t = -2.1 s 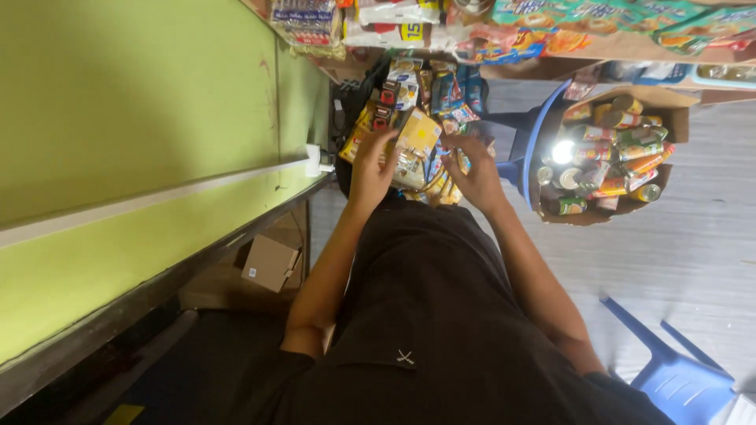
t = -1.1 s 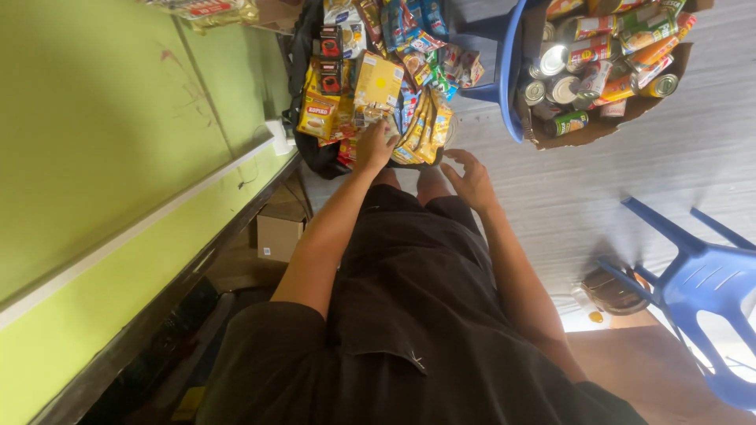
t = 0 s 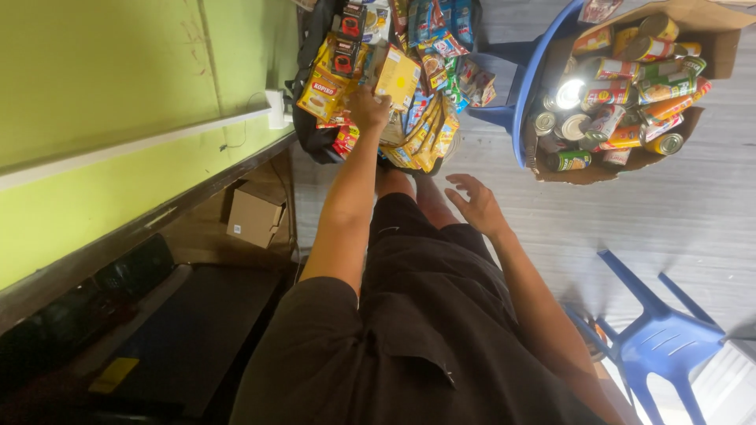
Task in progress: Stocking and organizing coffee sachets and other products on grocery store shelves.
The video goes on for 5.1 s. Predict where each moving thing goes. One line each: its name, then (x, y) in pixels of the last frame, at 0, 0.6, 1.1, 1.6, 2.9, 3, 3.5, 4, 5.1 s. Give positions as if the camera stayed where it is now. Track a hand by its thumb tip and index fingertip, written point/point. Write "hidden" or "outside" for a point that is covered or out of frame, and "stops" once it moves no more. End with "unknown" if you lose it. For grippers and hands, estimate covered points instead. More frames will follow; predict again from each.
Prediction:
pale yellow and red sachet pack: (397, 78) (389, 106) (387, 151) (130, 1) hidden hidden hidden outside outside
yellow Kopiko coffee sachet strip: (324, 92) (324, 92) (324, 92) (324, 92) (324, 92) (341, 90) (338, 94) (320, 136) (390, 194)
left hand: (387, 96)/(371, 89) (373, 119)/(365, 112) (357, 156)/(354, 125) (164, 49)/outside (333, 100)/(301, 87) (333, 100)/(306, 91) (336, 111)/(332, 98) (302, 150)/(299, 138) (344, 314)/(330, 207)
right hand: (447, 191)/(449, 178) (437, 187)/(436, 175) (403, 175)/(407, 150) (382, 172)/(380, 142) (379, 167)/(377, 149) (382, 173)/(383, 156) (387, 179)/(383, 164) (372, 185)/(369, 167) (393, 200)/(423, 159)

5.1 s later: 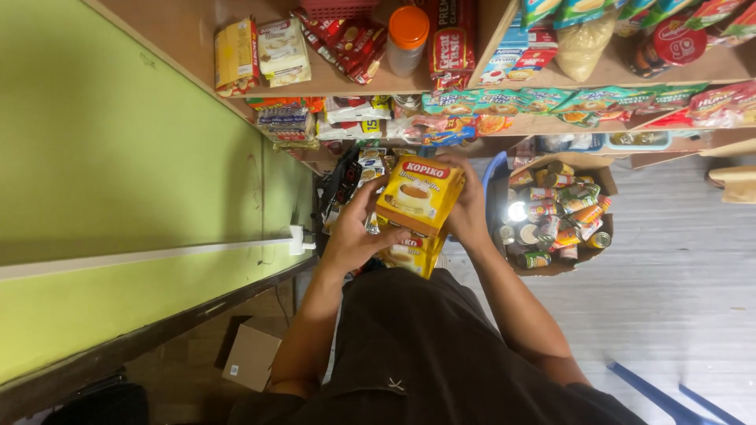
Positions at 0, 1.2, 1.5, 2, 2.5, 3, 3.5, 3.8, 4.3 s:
yellow Kopiko coffee sachet strip: (417, 209) (398, 212) (385, 215) (389, 218) (386, 232) (417, 238) (424, 210) (404, 204) (394, 176)
left hand: (409, 237)/(395, 180) (373, 182)/(349, 152) (357, 171)/(345, 148) (365, 184)/(353, 160) (370, 215)/(357, 181) (417, 217)/(416, 191) (405, 236)/(390, 200) (384, 196)/(404, 194) (396, 197)/(393, 178)
right hand: (424, 191)/(437, 162) (438, 200)/(436, 199) (432, 235)/(427, 225) (449, 211)/(414, 216) (418, 235)/(421, 218) (449, 193)/(405, 201) (431, 209)/(457, 165) (419, 240)/(423, 193) (409, 233)/(413, 207)

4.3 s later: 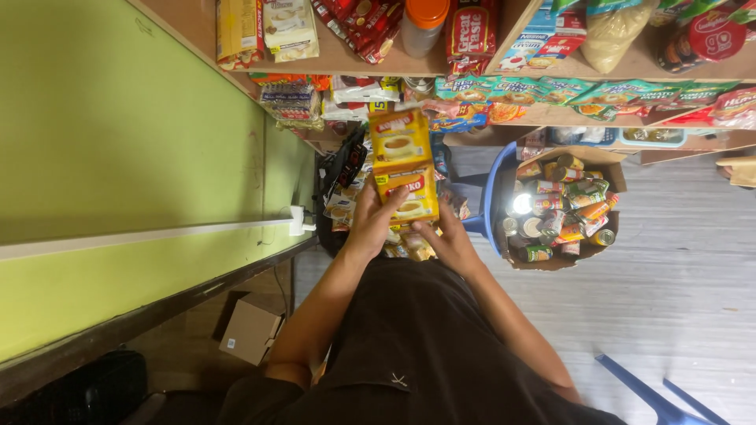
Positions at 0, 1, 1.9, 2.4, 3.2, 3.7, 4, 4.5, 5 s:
yellow Kopiko coffee sachet strip: (403, 166) (423, 179) (418, 197) (400, 174) (389, 176) (377, 187) (388, 196) (408, 208) (395, 194)
left hand: (404, 190)/(401, 169) (407, 199)/(413, 196) (436, 214)/(418, 183) (391, 167)/(374, 147) (387, 172)/(370, 152) (349, 156)/(333, 142) (358, 158)/(336, 142) (341, 179)/(385, 162) (355, 157)/(360, 147)
right hand: (415, 226)/(420, 200) (441, 203)/(437, 200) (444, 185)/(446, 174) (422, 238)/(440, 184) (406, 229)/(432, 169) (427, 237)/(426, 222) (437, 247)/(434, 235) (437, 242)/(434, 227) (441, 226)/(447, 201)

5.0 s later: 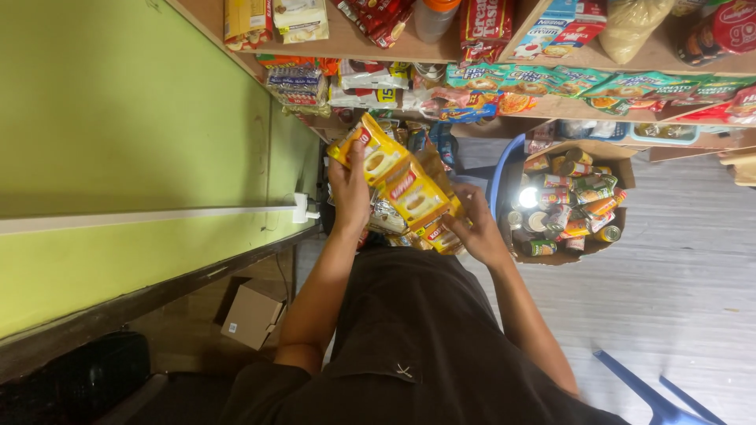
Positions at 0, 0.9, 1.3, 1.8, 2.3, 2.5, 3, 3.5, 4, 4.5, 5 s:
yellow Kopiko coffee sachet strip: (400, 183) (393, 176) (473, 205) (443, 165) (360, 136) (342, 133) (345, 139) (364, 152) (381, 162) (389, 168) (395, 166)
left hand: (360, 145)/(366, 134) (343, 136)/(322, 118) (433, 213)/(428, 166) (441, 193)/(443, 172) (343, 127)/(343, 110) (312, 122)/(306, 102) (284, 112)/(267, 98) (268, 100)/(248, 79) (342, 134)/(296, 85) (327, 77)/(330, 60) (309, 67)/(299, 59)
right hand: (446, 217)/(453, 191) (442, 223)/(438, 211) (506, 196)/(484, 172) (456, 157)/(469, 134) (416, 225)/(419, 199) (420, 229)/(421, 214) (472, 229)/(469, 219) (472, 236)/(467, 228) (459, 220)/(461, 223) (489, 209)/(487, 211) (507, 249)/(501, 246)

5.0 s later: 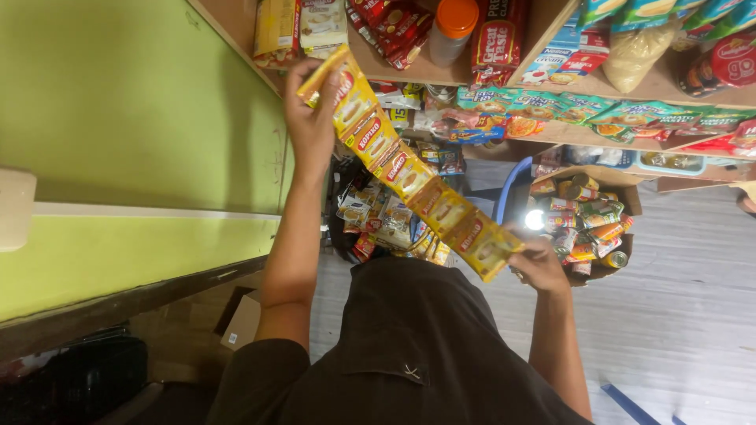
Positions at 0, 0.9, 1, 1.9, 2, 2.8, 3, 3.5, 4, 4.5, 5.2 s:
yellow Kopiko coffee sachet strip: (405, 172) (478, 171) (476, 164) (404, 148) (391, 139) (425, 167) (419, 166) (409, 174) (391, 165) (374, 159) (391, 168)
left hand: (330, 75)/(320, 68) (465, 198)/(459, 141) (455, 181)/(451, 138) (397, 124)/(375, 101) (371, 114)/(354, 95) (409, 154)/(387, 127) (408, 152)/(387, 126) (409, 154)/(392, 134) (370, 139)/(340, 124) (343, 139)/(323, 123) (375, 136)/(345, 115)
right hand: (512, 259)/(506, 256) (553, 152)/(513, 124) (547, 153)/(524, 125) (433, 216)/(460, 185) (433, 229)/(448, 204) (497, 183)/(466, 169) (501, 200)/(450, 158) (420, 210)/(432, 185) (449, 208)/(448, 195) (445, 215)/(455, 204) (421, 234)/(424, 213)

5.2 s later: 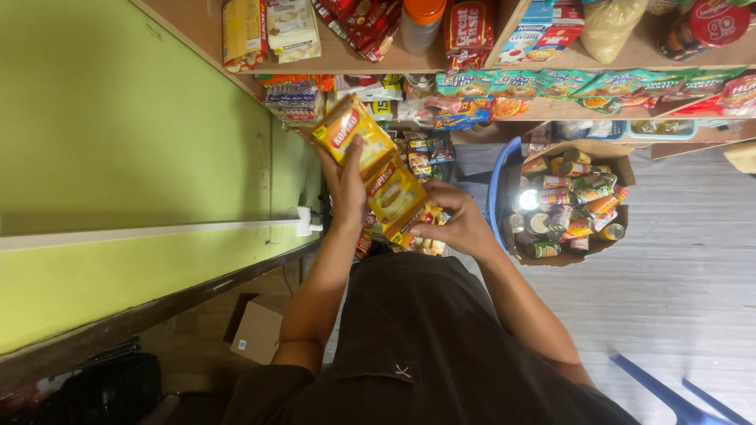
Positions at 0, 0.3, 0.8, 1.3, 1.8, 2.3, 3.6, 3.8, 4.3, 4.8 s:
yellow Kopiko coffee sachet strip: (374, 170) (379, 180) (388, 168) (397, 165) (428, 162) (431, 173) (408, 143) (401, 141) outside outside
left hand: (355, 139)/(324, 120) (356, 151)/(382, 134) (334, 140)/(368, 129) (388, 163)/(378, 137) (417, 177)/(393, 110) (415, 163)/(398, 125) (404, 160)/(383, 127) (396, 149)/(381, 120) outside outside
right hand: (410, 233)/(412, 212) (383, 232)/(407, 217) (418, 213)/(431, 180) (422, 202)/(429, 166) (415, 191)/(424, 156) (428, 180)/(438, 148) (410, 146)/(430, 105) (422, 144)/(441, 97) (441, 158)/(446, 129) (443, 165)/(445, 139)

